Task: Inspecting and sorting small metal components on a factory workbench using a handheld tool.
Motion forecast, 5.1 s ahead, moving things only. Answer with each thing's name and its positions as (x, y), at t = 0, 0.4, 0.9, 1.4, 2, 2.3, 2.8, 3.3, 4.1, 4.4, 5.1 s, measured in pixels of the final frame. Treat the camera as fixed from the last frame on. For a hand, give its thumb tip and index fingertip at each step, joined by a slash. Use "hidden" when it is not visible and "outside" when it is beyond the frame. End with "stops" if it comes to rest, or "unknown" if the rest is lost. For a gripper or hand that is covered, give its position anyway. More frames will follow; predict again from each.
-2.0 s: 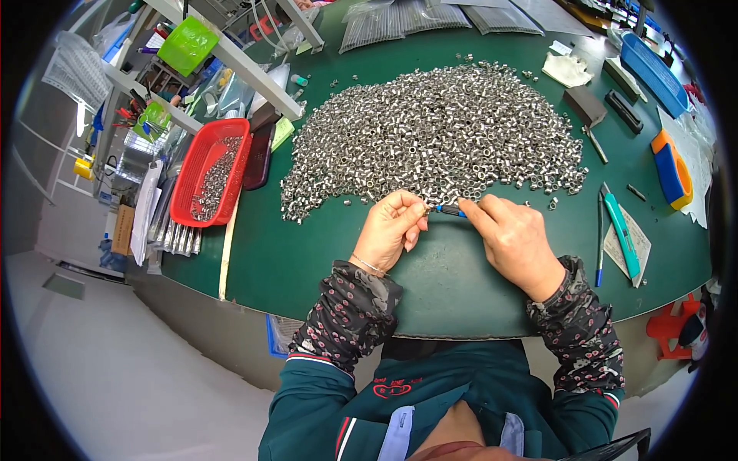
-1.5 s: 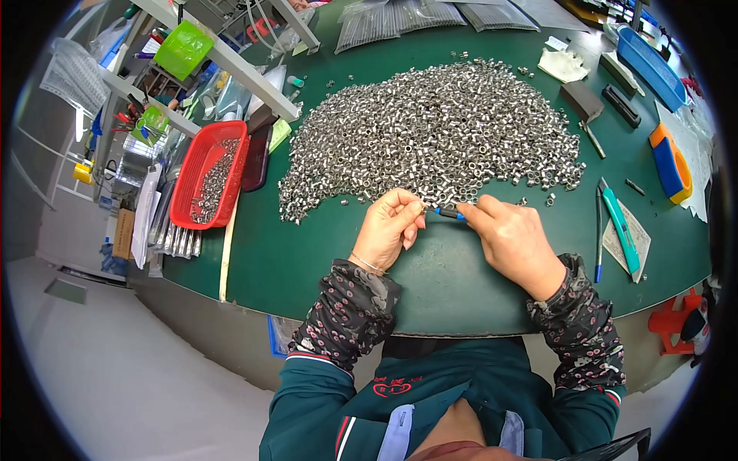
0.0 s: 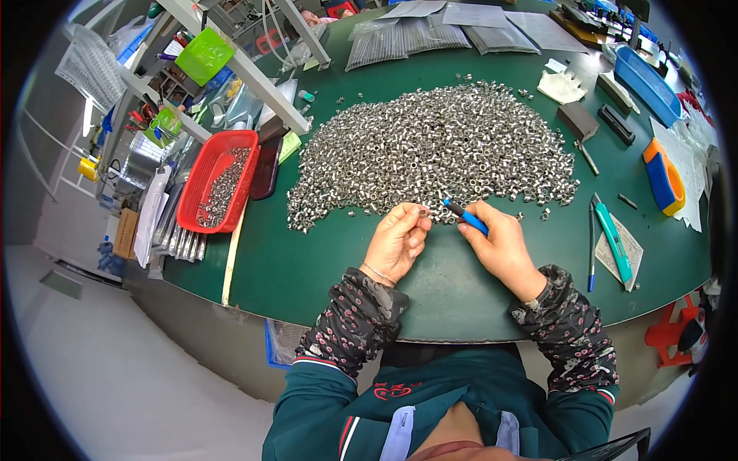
blue and black deburring tool: (467, 217) (470, 220) (468, 221) (463, 225) (464, 222) (462, 228) (463, 235) (471, 221) (468, 225) (463, 228) (468, 223)
left hand: (412, 208)/(422, 212) (412, 208)/(425, 204) (411, 206)/(422, 206) (413, 207)/(421, 209) (420, 212)/(426, 218) (421, 214)/(425, 220) (420, 213)/(425, 220) (411, 206)/(425, 209) (417, 210)/(429, 209) (419, 210)/(432, 211) (427, 214)/(437, 216)
right hand: (463, 228)/(468, 218) (467, 232)/(471, 219) (467, 232)/(470, 220) (469, 232)/(473, 224) (470, 231)/(479, 229) (467, 236)/(478, 234) (469, 237)/(478, 235) (473, 228)/(478, 222) (471, 231)/(479, 228) (468, 235)/(476, 230) (471, 232)/(482, 234)

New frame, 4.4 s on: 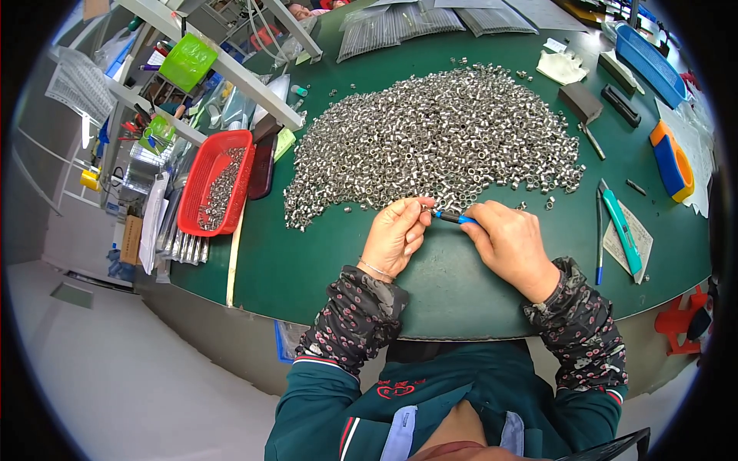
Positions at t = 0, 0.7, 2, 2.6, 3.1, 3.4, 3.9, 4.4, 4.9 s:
blue and black deburring tool: (462, 220) (467, 215) (493, 186) (470, 211) (472, 211) (474, 211) (473, 212) (468, 227) (472, 217)
small metal ring: (424, 206) (432, 211) (453, 196) (426, 199) (432, 202) (439, 206) stops
left hand: (416, 203)/(430, 203) (424, 207)/(436, 208) (452, 200)/(453, 197) (417, 197)/(426, 195) (421, 199)/(430, 201) (429, 204)/(434, 206) (430, 206)/(435, 207) unknown
right hand: (468, 227)/(476, 222) (471, 225)/(483, 225) (497, 195)/(501, 188) (476, 219)/(483, 214) (476, 220)/(484, 215) (477, 221)/(490, 221) (479, 221)/(491, 223) (475, 227)/(488, 228) (477, 223)/(485, 222)

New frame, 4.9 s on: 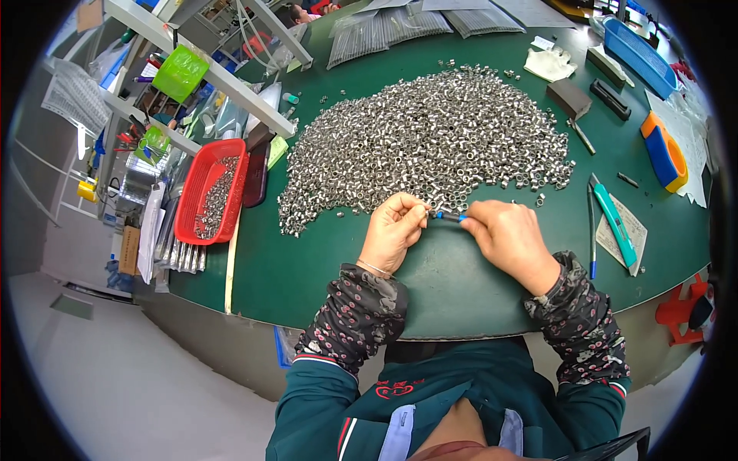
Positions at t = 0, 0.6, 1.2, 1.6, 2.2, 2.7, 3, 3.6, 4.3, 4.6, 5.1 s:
blue and black deburring tool: (462, 218) (467, 207) (465, 211) (463, 212) (459, 218) (464, 215) (462, 217) (465, 211) (457, 218) (451, 218) (700, 180)
small metal ring: (429, 210) (412, 199) (414, 201) (417, 201) (421, 204) (430, 210) (427, 207) (419, 204) (425, 209) (415, 208) (386, 234)
left hand: (421, 206)/(426, 206) (403, 197)/(414, 196) (404, 196)/(417, 197) (406, 197)/(420, 195) (413, 200)/(421, 202) (422, 206)/(429, 207) (418, 202)/(426, 204) (411, 200)/(421, 199) (415, 205)/(426, 204) (407, 206)/(417, 204) (376, 230)/(386, 231)
right hand: (468, 223)/(477, 222) (469, 213)/(477, 210) (468, 216)/(476, 213) (468, 218)/(476, 215) (464, 224)/(473, 220) (469, 223)/(481, 223) (467, 221)/(472, 218) (471, 217)/(476, 211) (463, 227)/(473, 223) (457, 225)/(468, 222) (687, 166)/(683, 177)

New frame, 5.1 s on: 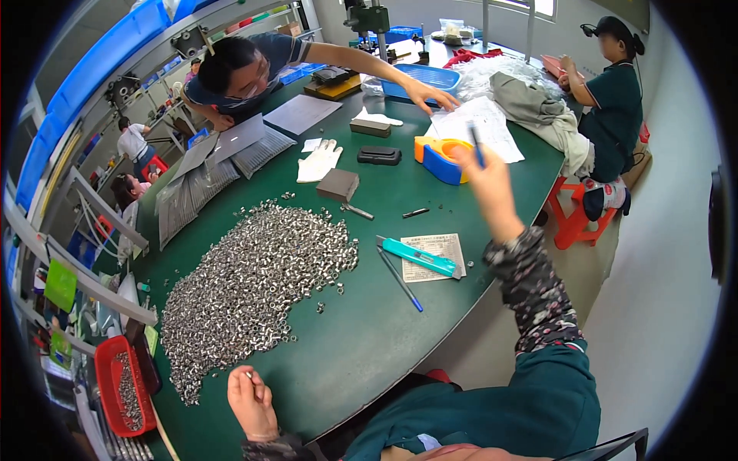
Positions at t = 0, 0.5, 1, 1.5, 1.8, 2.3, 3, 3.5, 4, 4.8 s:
blue and black deburring tool: (479, 152) (523, 152) (499, 147) (514, 141) (505, 139) (493, 103) (462, 97) (411, 104) (284, 299) (281, 330)
small metal ring: (248, 375) hidden hidden hidden hidden hidden hidden (313, 394) (274, 365) (241, 340)
white paper sheets: (475, 127) (470, 130) (469, 121) (471, 129) (470, 125) (467, 87) (409, 83) hidden hidden hidden
left hand: (239, 375)/(246, 372) (289, 407)/(288, 400) (293, 408)/(292, 401) (300, 409)/(297, 402) (305, 411)/(304, 403) (308, 408)/(309, 402) (310, 404)/(309, 401) (309, 397)/(307, 391) (260, 358)/(271, 356) (236, 343)/(241, 336)
right hand: (456, 157)/(462, 165) (507, 145)/(510, 153) (491, 151)/(493, 148) (502, 148)/(511, 152) (502, 146)/(503, 150) (493, 112)/(497, 102) (435, 101)/(442, 99) (385, 121)/(386, 112) (270, 329)/(268, 314) (287, 331)/(282, 325)

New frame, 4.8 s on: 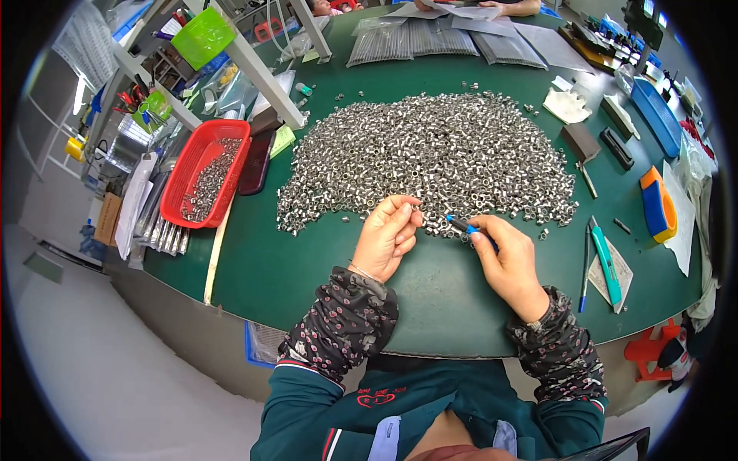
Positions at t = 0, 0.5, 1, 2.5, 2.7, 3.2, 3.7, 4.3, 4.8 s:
blue and black deburring tool: (470, 229) (465, 233) (460, 236) (464, 233) (486, 214) (495, 204) (472, 224) (468, 225) (465, 227)
small metal ring: (413, 207) (419, 213) (421, 217) (425, 220) (408, 211) hidden hidden hidden hidden
left hand: (406, 207)/(415, 204) (413, 210)/(421, 206) (412, 209)/(424, 216) (419, 216)/(423, 228) (404, 207)/(410, 214) (467, 249)/(469, 240) (412, 210)/(416, 207) (414, 210)/(423, 201) (419, 215)/(425, 207)
right hand: (477, 236)/(475, 226) (471, 240)/(470, 230) (467, 244)/(467, 234) (472, 242)/(473, 232) (492, 223)/(493, 214) (501, 214)/(503, 202) (485, 235)/(481, 220) (482, 237)/(479, 221) (478, 241)/(474, 224)

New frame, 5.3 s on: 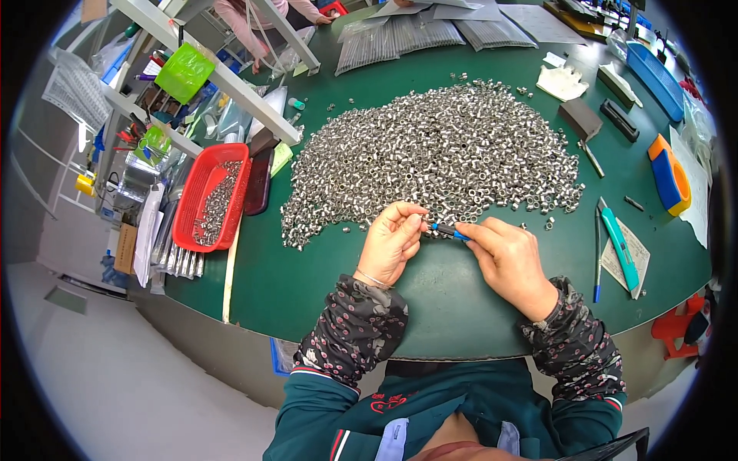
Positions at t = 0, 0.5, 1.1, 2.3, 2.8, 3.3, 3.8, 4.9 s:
left hand: (416, 216)/(421, 211) (417, 215)/(424, 214) (417, 215)/(420, 224) stops

